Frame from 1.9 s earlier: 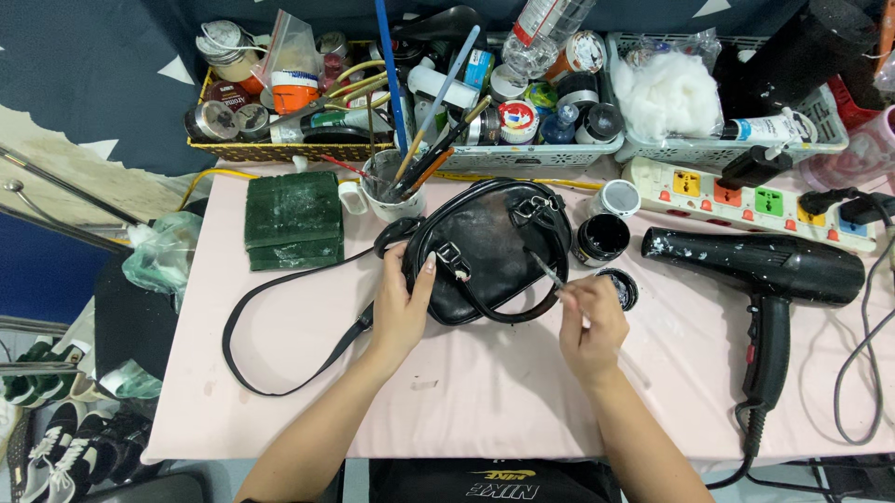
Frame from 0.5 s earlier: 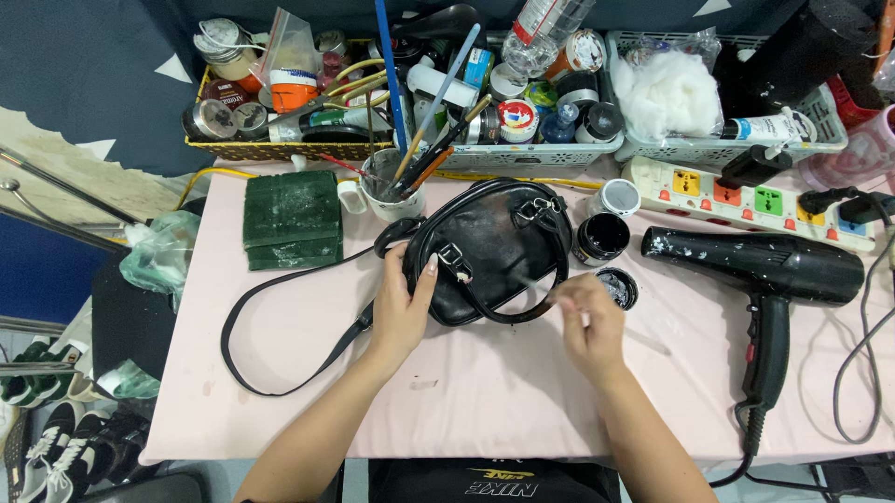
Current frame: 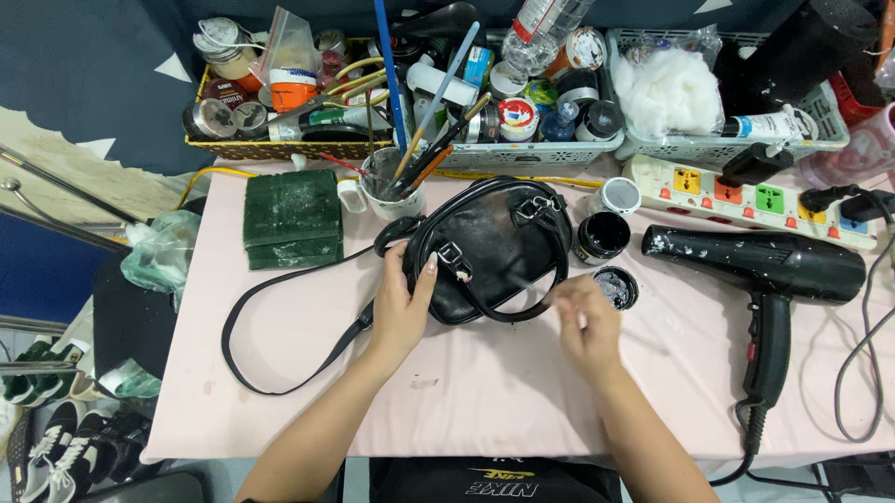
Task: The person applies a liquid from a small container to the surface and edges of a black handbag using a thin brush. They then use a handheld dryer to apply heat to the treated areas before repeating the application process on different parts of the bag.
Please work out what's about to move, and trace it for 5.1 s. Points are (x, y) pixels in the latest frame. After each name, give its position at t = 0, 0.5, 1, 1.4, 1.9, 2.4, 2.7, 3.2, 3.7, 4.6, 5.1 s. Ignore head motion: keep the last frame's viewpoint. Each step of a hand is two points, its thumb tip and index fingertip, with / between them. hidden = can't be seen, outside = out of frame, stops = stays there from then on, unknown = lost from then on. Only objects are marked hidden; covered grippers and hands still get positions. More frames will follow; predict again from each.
thin paintbrush with clear handle: (590, 305) (576, 321) (579, 317) (545, 336) (548, 335) (593, 314) (710, 304) (670, 301) (684, 304) (594, 320) (595, 325)
right hand: (556, 292)/(571, 305) (551, 304)/(554, 306) (550, 299)/(562, 303) (521, 322)/(538, 327) (531, 321)/(548, 328) (575, 307)/(571, 312) (690, 286)/(685, 289) (652, 285)/(658, 294) (665, 286)/(663, 298) (566, 298)/(574, 305) (562, 308)/(571, 313)

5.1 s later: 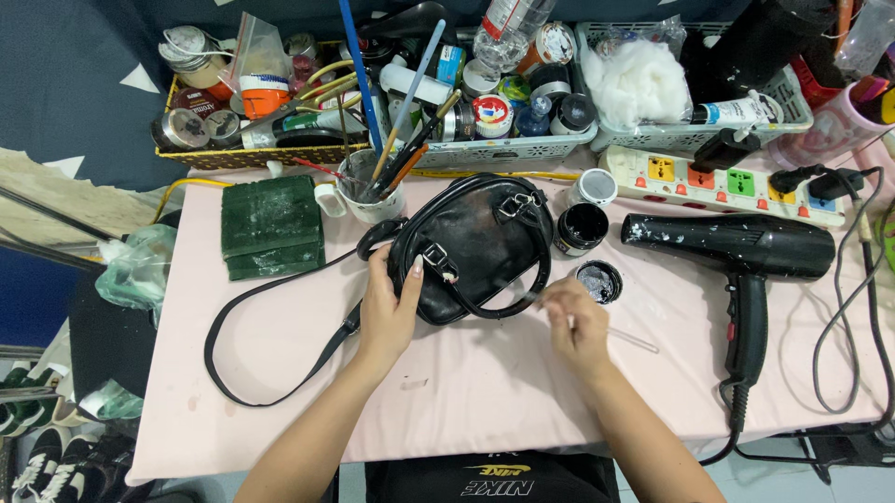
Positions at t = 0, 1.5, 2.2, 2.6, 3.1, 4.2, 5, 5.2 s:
thin paintbrush with clear handle: (578, 314) (532, 326) (589, 301) (570, 314) (571, 323) (577, 315) (544, 349) (587, 302)
right hand: (545, 300)/(554, 304) (519, 321)/(524, 315) (563, 286)/(566, 288) (545, 295)/(547, 299) (549, 299)/(553, 300) (554, 296)/(558, 301) (522, 318)/(535, 322) (562, 287)/(565, 293)

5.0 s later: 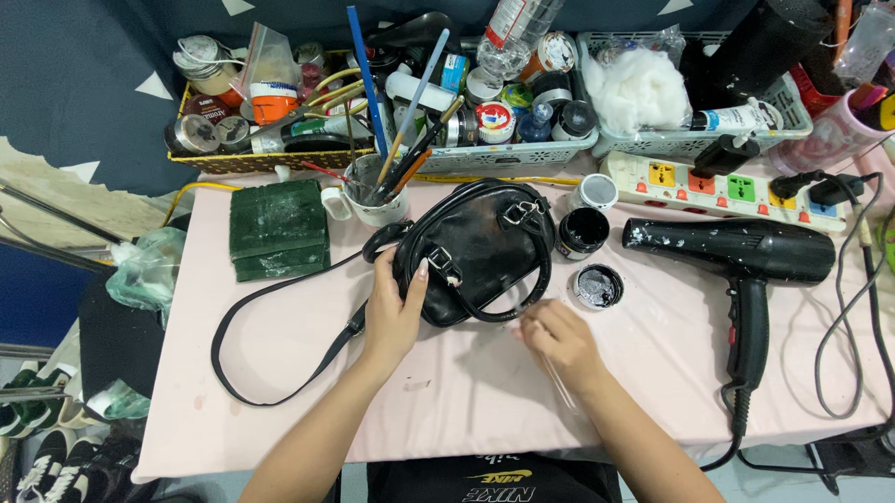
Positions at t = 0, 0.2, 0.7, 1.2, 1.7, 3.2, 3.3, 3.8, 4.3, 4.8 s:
black handbag: (474, 253) (475, 253) (476, 252) (473, 252) (472, 250) (480, 255) (483, 257) (487, 268) stops
thin paintbrush with clear handle: (543, 355) (586, 310) (591, 308) (708, 298) (680, 311) (653, 297) (644, 294) (646, 298) (658, 298) (625, 334)
left hand: (424, 268)/(405, 248) (424, 267)/(406, 247) (424, 266)/(408, 247) (414, 258)/(404, 234) (410, 251)/(405, 229) (420, 261)/(406, 234) (423, 263)/(412, 236) (433, 280)/(410, 253) (431, 279)/(415, 255) (426, 269)/(413, 249)
right hand: (522, 324)/(534, 329) (561, 294)/(564, 300) (567, 294)/(564, 296) (688, 280)/(680, 286) (656, 295)/(657, 304) (625, 279)/(634, 292) (622, 281)/(633, 293) (626, 283)/(636, 295) (638, 280)/(640, 288) (612, 315)/(603, 308)

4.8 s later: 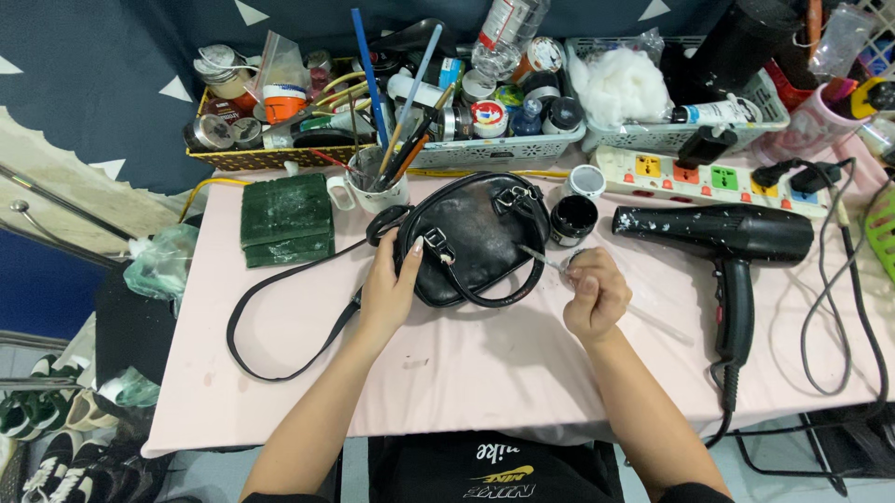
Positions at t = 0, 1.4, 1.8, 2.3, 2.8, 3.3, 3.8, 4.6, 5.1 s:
thin paintbrush with clear handle: (603, 293) (570, 278) (568, 278) (575, 261) (568, 268) (563, 266) (557, 265) (568, 259) (570, 255)
right hand: (589, 275)/(582, 272) (546, 258)/(550, 260) (533, 262)/(538, 264) (540, 249)/(541, 251) (534, 251)/(539, 253) (537, 246)/(542, 249) (524, 252)/(530, 257) (532, 246)/(534, 249) (536, 248)/(537, 248)

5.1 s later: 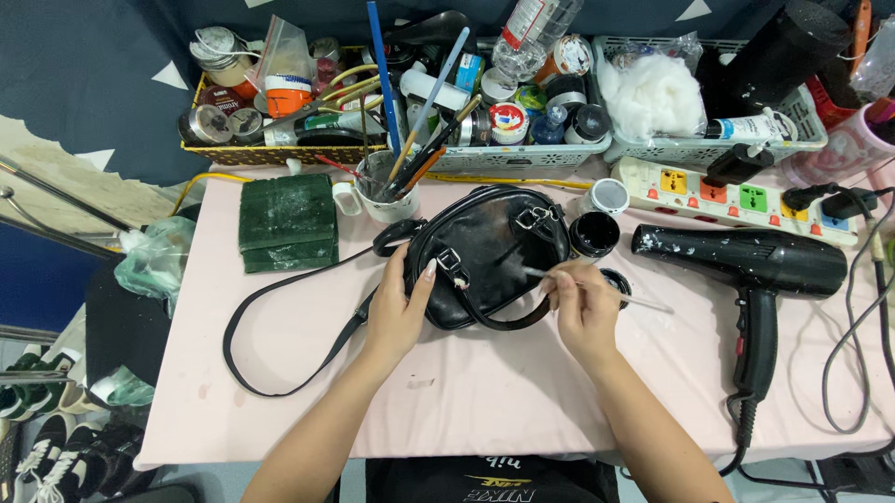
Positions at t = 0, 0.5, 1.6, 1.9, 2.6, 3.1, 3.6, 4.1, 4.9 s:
thin paintbrush with clear handle: (596, 289) (593, 306) (593, 308) (600, 306) (610, 319) (580, 336) (590, 310) (592, 286) (576, 318)
left hand: (431, 269)/(413, 243) (429, 267)/(411, 241) (430, 266)/(412, 239) (428, 267)/(410, 239) (419, 246)/(415, 228) (420, 245)/(416, 227) (431, 251)/(413, 228) stops
right hand: (559, 277)/(560, 278) (560, 288)/(562, 290) (567, 286)/(571, 293) (564, 291)/(563, 291) (584, 297)/(588, 294) (549, 310)/(558, 306) (562, 292)/(567, 289) (557, 272)/(562, 273) (545, 310)/(558, 306)

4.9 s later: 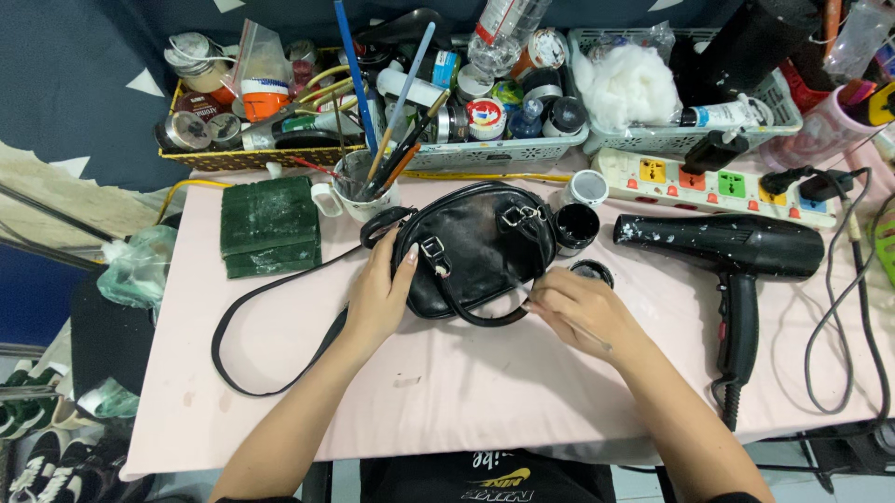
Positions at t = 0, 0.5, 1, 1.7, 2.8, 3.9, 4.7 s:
thin paintbrush with clear handle: (557, 313) (540, 306) (695, 282) (666, 292) (636, 306) (573, 327) (547, 253)
left hand: (412, 251)/(398, 225) (413, 255)/(400, 229) (412, 253)/(398, 228) (411, 255)/(400, 228) (412, 257)/(401, 230) (415, 269)/(396, 236) (404, 250)/(392, 229)
right hand: (526, 306)/(539, 301) (524, 313)/(528, 302) (676, 264)/(673, 276) (643, 276)/(644, 287) (612, 287)/(616, 297) (536, 306)/(548, 299) (512, 251)/(521, 246)

